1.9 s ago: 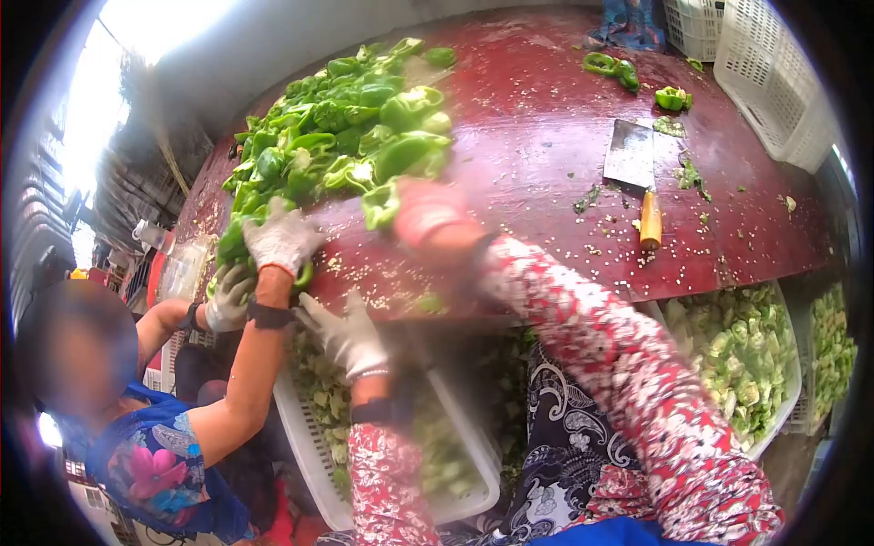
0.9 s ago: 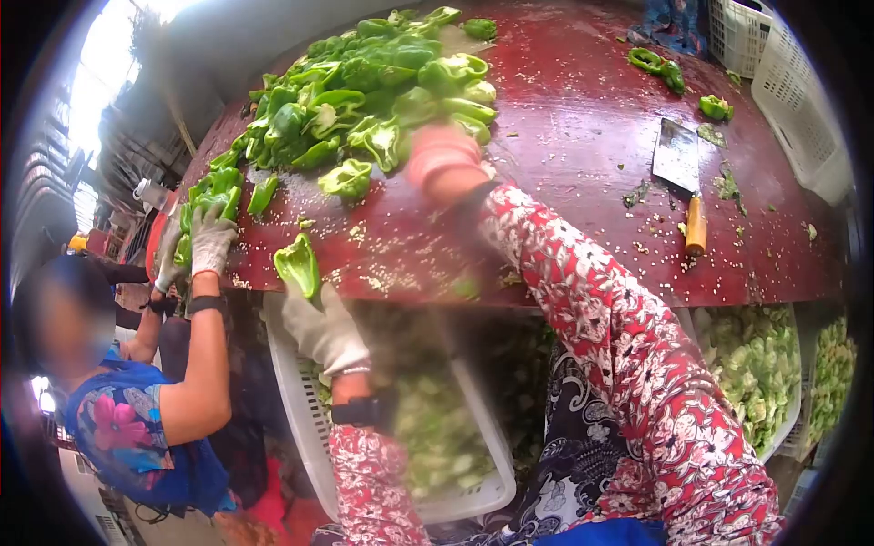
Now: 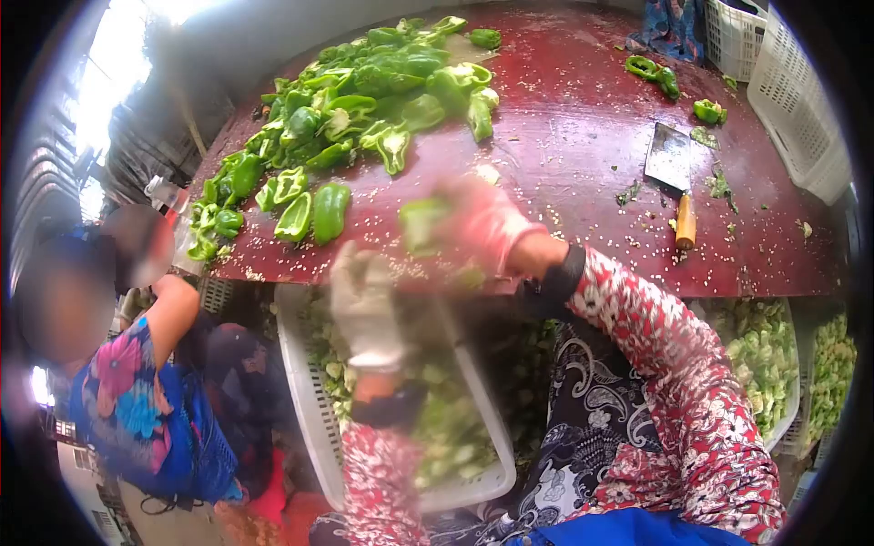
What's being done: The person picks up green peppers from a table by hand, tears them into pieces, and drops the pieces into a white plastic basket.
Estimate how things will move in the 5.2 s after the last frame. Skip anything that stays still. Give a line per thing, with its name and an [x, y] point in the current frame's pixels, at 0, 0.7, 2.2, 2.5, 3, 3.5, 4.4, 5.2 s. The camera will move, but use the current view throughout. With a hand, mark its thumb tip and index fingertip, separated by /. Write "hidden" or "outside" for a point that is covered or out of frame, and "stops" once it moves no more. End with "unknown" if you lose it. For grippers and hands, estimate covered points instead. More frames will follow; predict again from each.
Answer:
green pepper chunk: [425, 224] [426, 334] [394, 267] [340, 222] [352, 219] hidden hidden hidden
small green pepper piece: [388, 143] [388, 143] [388, 143] [388, 143] [398, 155] [388, 371] [397, 395] [403, 377]
left hand: [382, 255]/[356, 244] [457, 361]/[418, 336] [346, 432]/[356, 412] [345, 432]/[359, 422] [365, 424]/[375, 417] [391, 385]/[381, 372] [407, 404]/[405, 399] [412, 397]/[404, 395]
right hand: [424, 235]/[438, 208] [456, 359]/[433, 316] [401, 302]/[401, 290] [340, 217]/[351, 184] [406, 183]/[413, 172] [434, 386]/[420, 377] [444, 425]/[433, 407] [434, 386]/[423, 369]

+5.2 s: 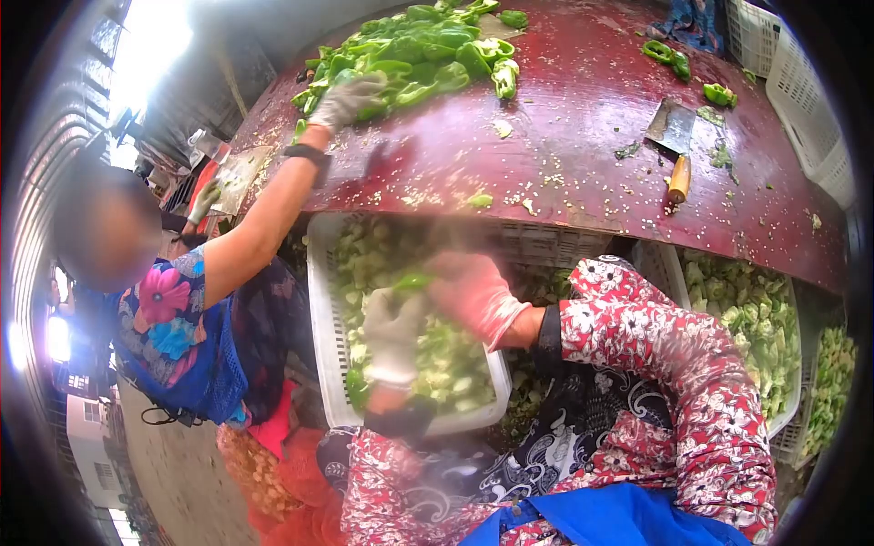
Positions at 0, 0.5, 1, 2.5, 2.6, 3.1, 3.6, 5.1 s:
small green pepper piece: [410, 284] [392, 298] [404, 294] [419, 143] stops
green pepper piece with core: [505, 79] [505, 79] [505, 79] [505, 79] [505, 79] [493, 107] [405, 294] [403, 323]
left hand: [415, 296]/[408, 295] [392, 301]/[379, 293] [402, 315]/[401, 311] [394, 322]/[406, 316] [405, 325]/[418, 320] [404, 310]/[413, 306] [411, 315]/[384, 293] [402, 326]/[394, 325]
right hand: [433, 282]/[427, 272] [418, 306]/[413, 289] [423, 291]/[418, 273] [485, 141]/[478, 128] [499, 120]/[497, 116] [499, 129]/[502, 129] [444, 310]/[431, 286] [425, 342]/[409, 319]

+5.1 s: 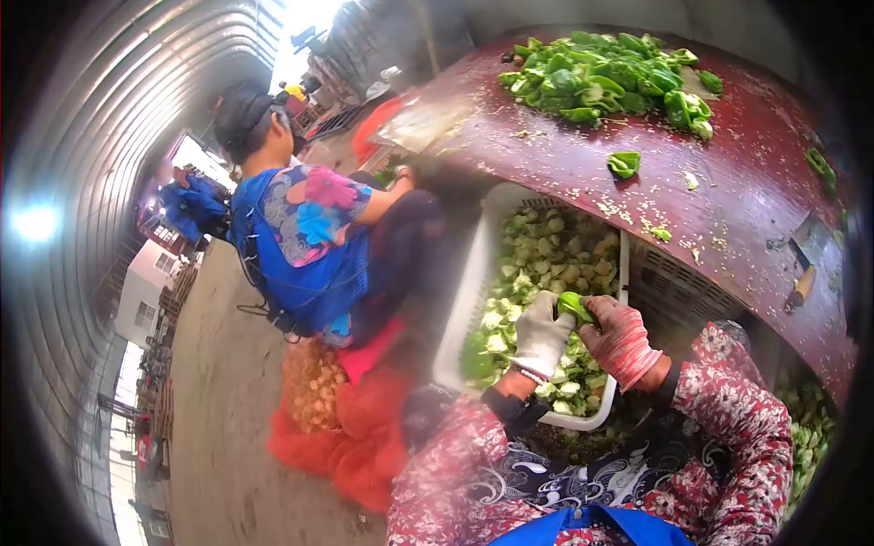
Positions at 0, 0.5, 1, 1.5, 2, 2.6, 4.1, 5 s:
green pepper piece with core: [574, 306] [561, 303] [561, 287] [552, 290] [545, 301] [548, 289] [636, 161] [613, 196]
large split green pepper: hidden hidden hidden hidden hidden hidden [599, 165] [600, 230]
left hand: [569, 309]/[560, 306] [535, 328]/[536, 316] [553, 295]/[541, 290] [545, 298]/[552, 296] [535, 306]/[541, 299] [549, 295]/[557, 289] [557, 298]/[555, 291] [573, 266]/[585, 266]
right hand: [587, 328]/[583, 303] [580, 314]/[572, 295] [579, 298]/[574, 287] [576, 313]/[575, 296] [572, 322]/[576, 302] [575, 312]/[572, 286] [642, 169]/[649, 166] [612, 257]/[615, 229]

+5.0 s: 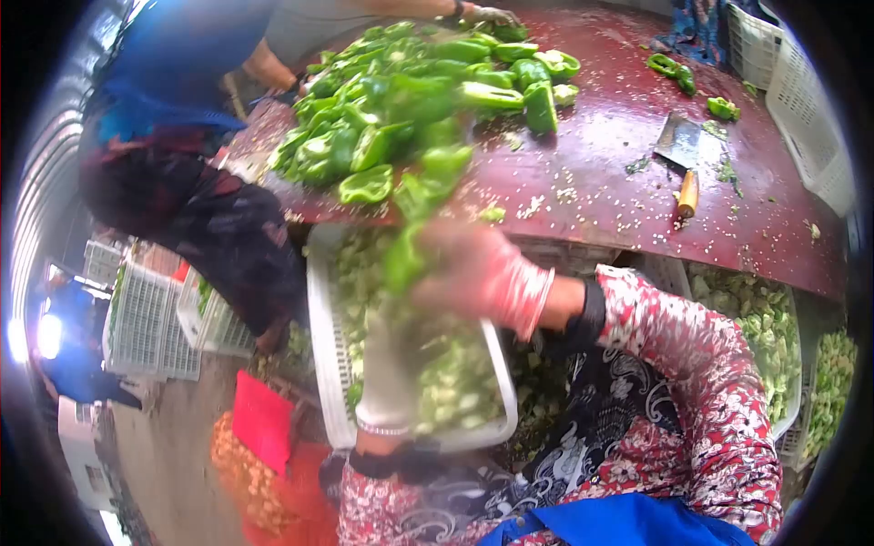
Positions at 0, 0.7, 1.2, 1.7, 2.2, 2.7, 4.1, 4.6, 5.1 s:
large split green pepper: [404, 257] [394, 353] [376, 352] [341, 355] [365, 339] [374, 340] [390, 332] [484, 329] [396, 230]
left hand: [385, 315]/[407, 299] [355, 351]/[393, 329] [356, 379]/[369, 329] [320, 382]/[332, 332] [377, 385]/[353, 321] [381, 391]/[360, 316] [406, 391]/[368, 306] [494, 401]/[464, 293] [434, 249]/[373, 214]
right hand: [424, 288]/[421, 248] [430, 355]/[410, 344] [394, 397]/[377, 375] [420, 393]/[419, 382] [386, 373]/[392, 358] [397, 386]/[393, 372] [430, 368]/[420, 346] [508, 387]/[494, 377] [547, 325]/[536, 310]

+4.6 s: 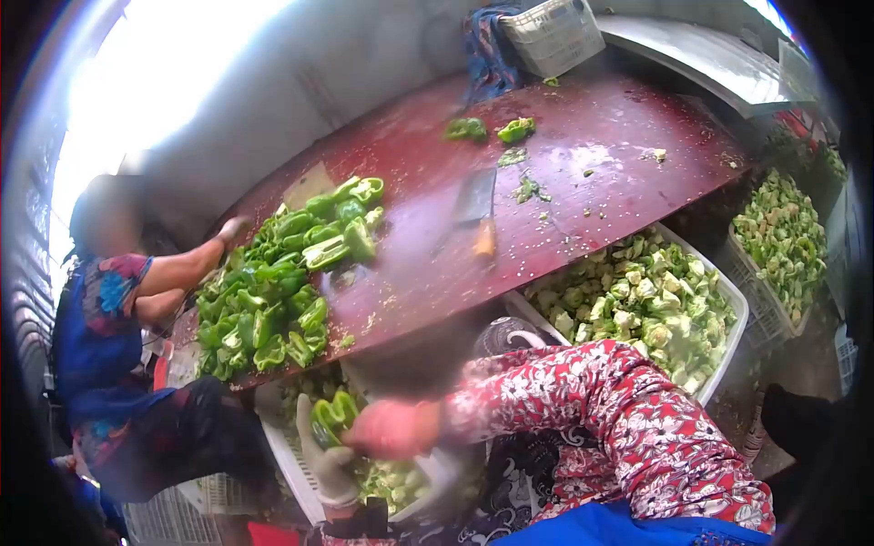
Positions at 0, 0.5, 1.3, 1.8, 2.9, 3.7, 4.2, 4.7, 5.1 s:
large split green pepper: [335, 416] [275, 374] [290, 313] stops
split green pepper: [361, 240] [361, 240] [359, 231] [316, 422] [359, 488] [351, 491] [288, 497] [303, 488] [316, 487]
left hand: [344, 457]/[307, 397] [298, 378]/[259, 368] [322, 341]/[298, 327] [293, 408]/[316, 395] [346, 471]/[352, 465] [339, 474]/[343, 469] [267, 494]/[289, 482] [281, 486]/[297, 472] [295, 478]/[310, 467]
right hand: [372, 450]/[361, 447] [375, 400]/[370, 392] [357, 256]/[358, 250] [337, 419]/[326, 402] [367, 478]/[347, 463] [350, 481]/[341, 463] [320, 461]/[307, 450] [314, 479]/[316, 473] [322, 470]/[322, 466]

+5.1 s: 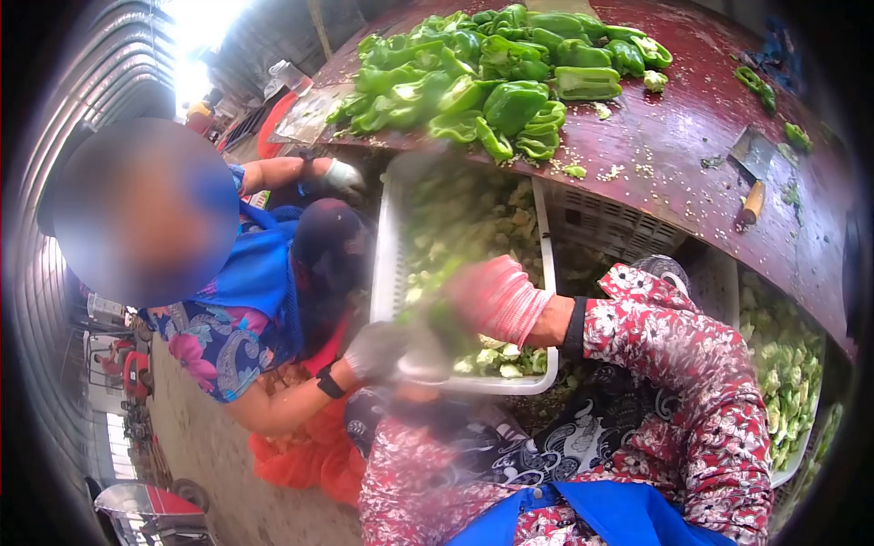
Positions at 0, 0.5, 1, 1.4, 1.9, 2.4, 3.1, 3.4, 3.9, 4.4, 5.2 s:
split green pepper: [440, 321] [407, 308] [443, 324] [370, 297] [446, 249] [504, 134] [511, 136] stops
long green pepper half: [587, 83] [587, 83] [587, 83] [587, 83] [587, 83] [587, 83] [587, 87] [444, 230] [396, 364] [437, 382] [471, 386]
left hand: [418, 296]/[442, 289] [388, 297]/[422, 293] [437, 306]/[447, 304] [376, 302]/[334, 277] [432, 254]/[434, 242] [454, 268]/[445, 259] [473, 281]/[467, 269] [384, 248]/[420, 229] [395, 342]/[378, 312] [434, 360]/[437, 336] [475, 353]/[477, 345]
right hand: [469, 310]/[472, 304] [471, 282]/[472, 260] [464, 303]/[465, 290] [471, 265]/[467, 232] [462, 275]/[459, 254] [519, 141]/[521, 129] [611, 99]/[618, 102] [455, 229]/[454, 195] [398, 365]/[363, 313] [430, 378]/[429, 335] [477, 373]/[485, 334]

